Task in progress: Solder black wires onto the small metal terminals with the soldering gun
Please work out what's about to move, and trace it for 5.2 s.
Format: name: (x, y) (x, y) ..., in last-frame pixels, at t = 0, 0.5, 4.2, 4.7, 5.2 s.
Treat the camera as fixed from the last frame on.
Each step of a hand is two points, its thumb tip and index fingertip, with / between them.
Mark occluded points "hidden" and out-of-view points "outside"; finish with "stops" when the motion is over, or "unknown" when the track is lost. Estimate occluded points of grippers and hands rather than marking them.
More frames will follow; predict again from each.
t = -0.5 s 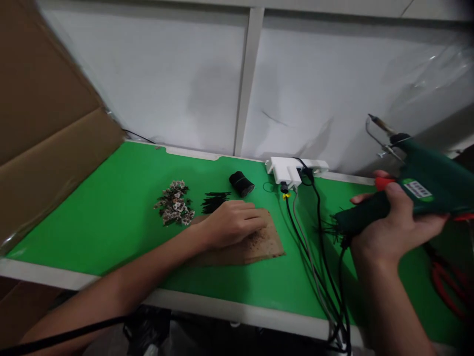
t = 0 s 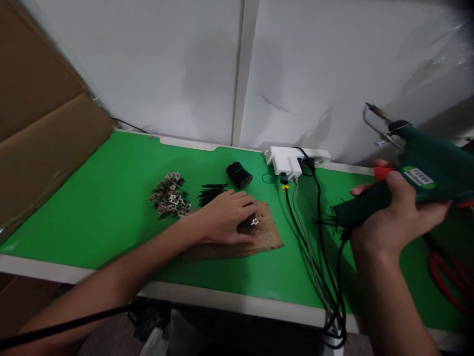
green soldering gun: (422, 170) (416, 169) hidden hidden (322, 313)
left hand: (258, 244)/(253, 220) (266, 249)/(261, 228) (256, 225)/(251, 229) (253, 225)/(247, 231) (246, 223)/(245, 231)

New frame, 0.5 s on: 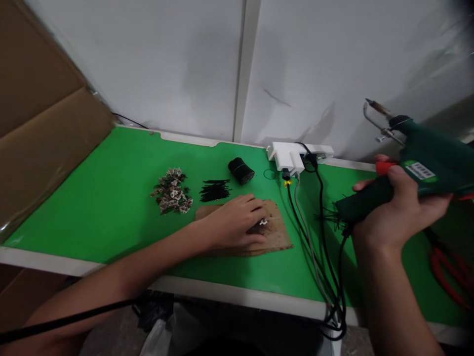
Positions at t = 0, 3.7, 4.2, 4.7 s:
green soldering gun: (422, 164) hidden hidden (322, 306)
left hand: (267, 244)/(262, 223) (257, 220)/(253, 225) (255, 220)/(249, 226) (247, 219)/(246, 227)

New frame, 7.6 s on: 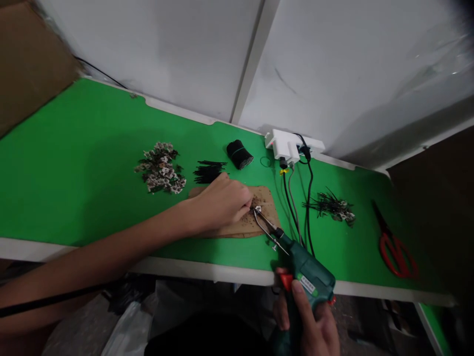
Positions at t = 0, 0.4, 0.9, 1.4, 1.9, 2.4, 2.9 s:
green soldering gun: (307, 275) (303, 282) (302, 283) (307, 276) (307, 276) (303, 282) (370, 294)
right hand: (296, 277)/(282, 275) (285, 283)/(277, 288) (282, 282)/(276, 286) (292, 281)/(282, 281) (292, 282)/(284, 280) (282, 284)/(279, 298) (346, 293)/(331, 279)

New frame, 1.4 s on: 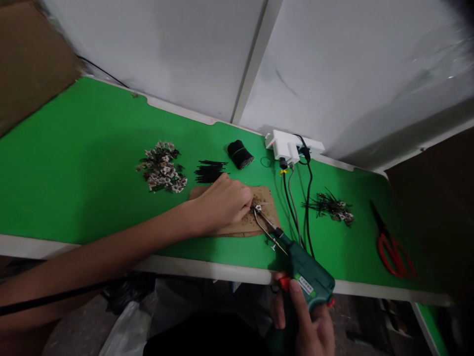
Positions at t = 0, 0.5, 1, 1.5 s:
green soldering gun: (307, 275) (307, 275) (303, 281) (368, 293)
right hand: (291, 280)/(281, 280) (292, 280)/(283, 279) (282, 283)/(278, 296) (345, 291)/(330, 278)

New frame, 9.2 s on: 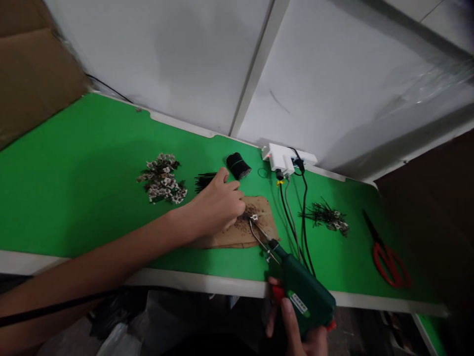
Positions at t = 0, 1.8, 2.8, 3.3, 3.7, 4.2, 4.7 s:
green soldering gun: (302, 291) hidden (305, 285) (306, 284) (304, 290) (357, 320) (417, 292)
left hand: (235, 209)/(229, 212) (240, 216)/(238, 221) (245, 216)/(239, 222) stops

